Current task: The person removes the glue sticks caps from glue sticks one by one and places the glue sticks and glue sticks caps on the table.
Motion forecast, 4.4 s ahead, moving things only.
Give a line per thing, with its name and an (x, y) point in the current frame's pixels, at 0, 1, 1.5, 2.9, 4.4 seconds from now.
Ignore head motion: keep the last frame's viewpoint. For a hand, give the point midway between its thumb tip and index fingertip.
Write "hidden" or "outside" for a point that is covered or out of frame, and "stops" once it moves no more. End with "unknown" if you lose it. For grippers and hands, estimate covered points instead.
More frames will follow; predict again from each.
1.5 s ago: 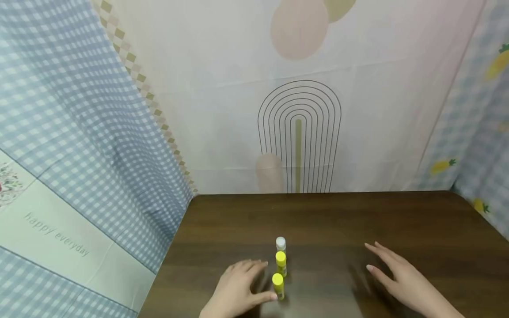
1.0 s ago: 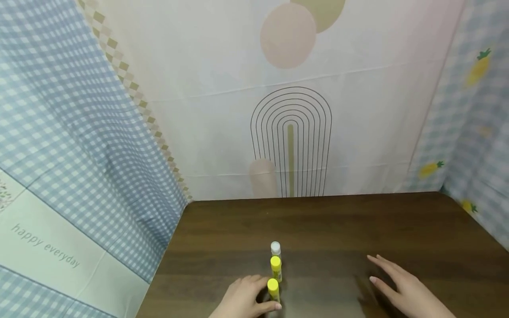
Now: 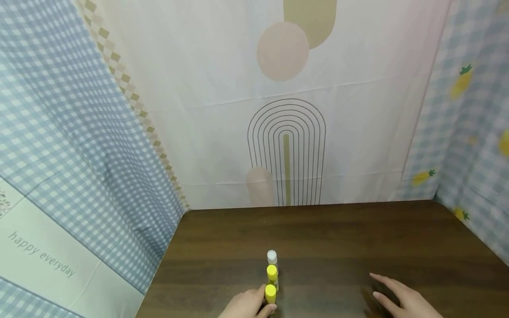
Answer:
yellow glue stick: (271, 299) (259, 288) (266, 281) (288, 270) (289, 270)
yellow glue stick cap: (270, 291) (275, 282) (284, 277) (309, 268) (312, 269)
left hand: (275, 304) (264, 292) (272, 286) (294, 275) (295, 278)
right hand: (371, 281) (373, 285) (365, 278) (306, 271) (307, 272)

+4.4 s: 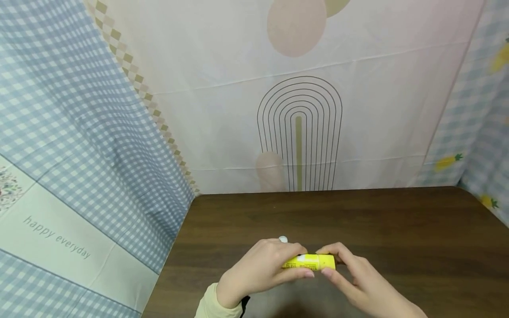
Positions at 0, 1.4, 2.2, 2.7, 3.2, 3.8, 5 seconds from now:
yellow glue stick: (302, 262) (299, 266) (302, 268) (306, 267) (298, 262) (293, 261) (288, 261)
yellow glue stick cap: (327, 262) (327, 268) (333, 269) (334, 268) (359, 248) (394, 248) (407, 292)
left hand: (308, 270) (305, 274) (309, 275) (309, 271) (301, 264) (297, 264) (292, 264)
right hand: (321, 264) (320, 271) (327, 272) (328, 272) (353, 252) (386, 252) (400, 297)

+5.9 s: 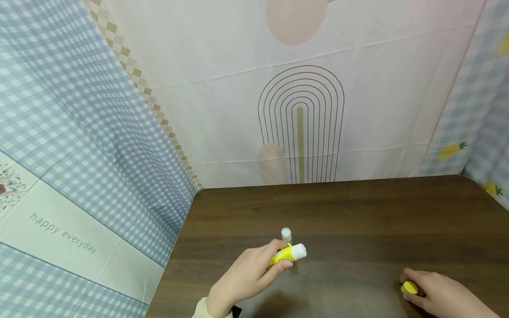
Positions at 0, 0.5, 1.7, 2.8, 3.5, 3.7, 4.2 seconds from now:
yellow glue stick: (288, 254) (287, 257) (283, 262) (266, 249) (262, 256) (261, 260) (259, 267)
left hand: (292, 258) (292, 257) (288, 264) (271, 250) (265, 257) (264, 260) (263, 267)

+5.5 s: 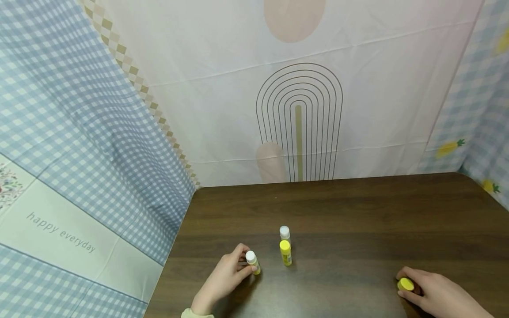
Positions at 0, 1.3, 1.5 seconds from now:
left hand: (257, 262) (278, 251) (286, 252)

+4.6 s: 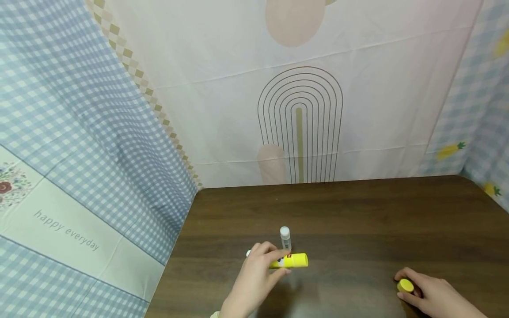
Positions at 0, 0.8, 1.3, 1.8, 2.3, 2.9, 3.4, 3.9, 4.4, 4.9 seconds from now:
yellow glue stick: (289, 261) (288, 263) (296, 265) (307, 271) (313, 276) (315, 280) (317, 285) (317, 289) (322, 284) (322, 284)
left hand: (293, 262) (292, 264) (298, 267) (309, 273) (313, 278) (315, 281) (317, 288) (318, 290) (324, 288) (323, 290)
right hand: (395, 287) (396, 272) (351, 271) (326, 275) (322, 278) (324, 281) (324, 287) (326, 290) (328, 281) (328, 282)

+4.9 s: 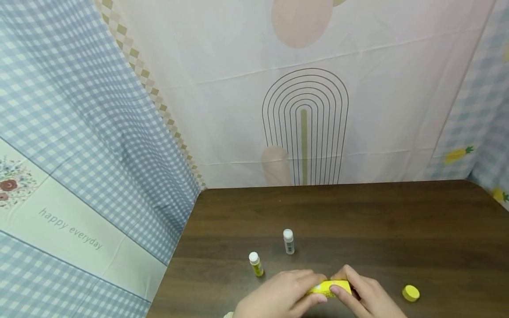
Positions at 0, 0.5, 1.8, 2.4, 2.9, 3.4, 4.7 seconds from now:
yellow glue stick: (327, 288) (326, 290) (325, 294) (330, 292) (328, 295) (328, 297) (316, 295)
left hand: (328, 294) (328, 295) (327, 300) (331, 297) (330, 297) (332, 299) (317, 301)
right hand: (332, 286) (332, 290) (339, 281) (347, 281) (345, 285) (345, 285) (332, 307)

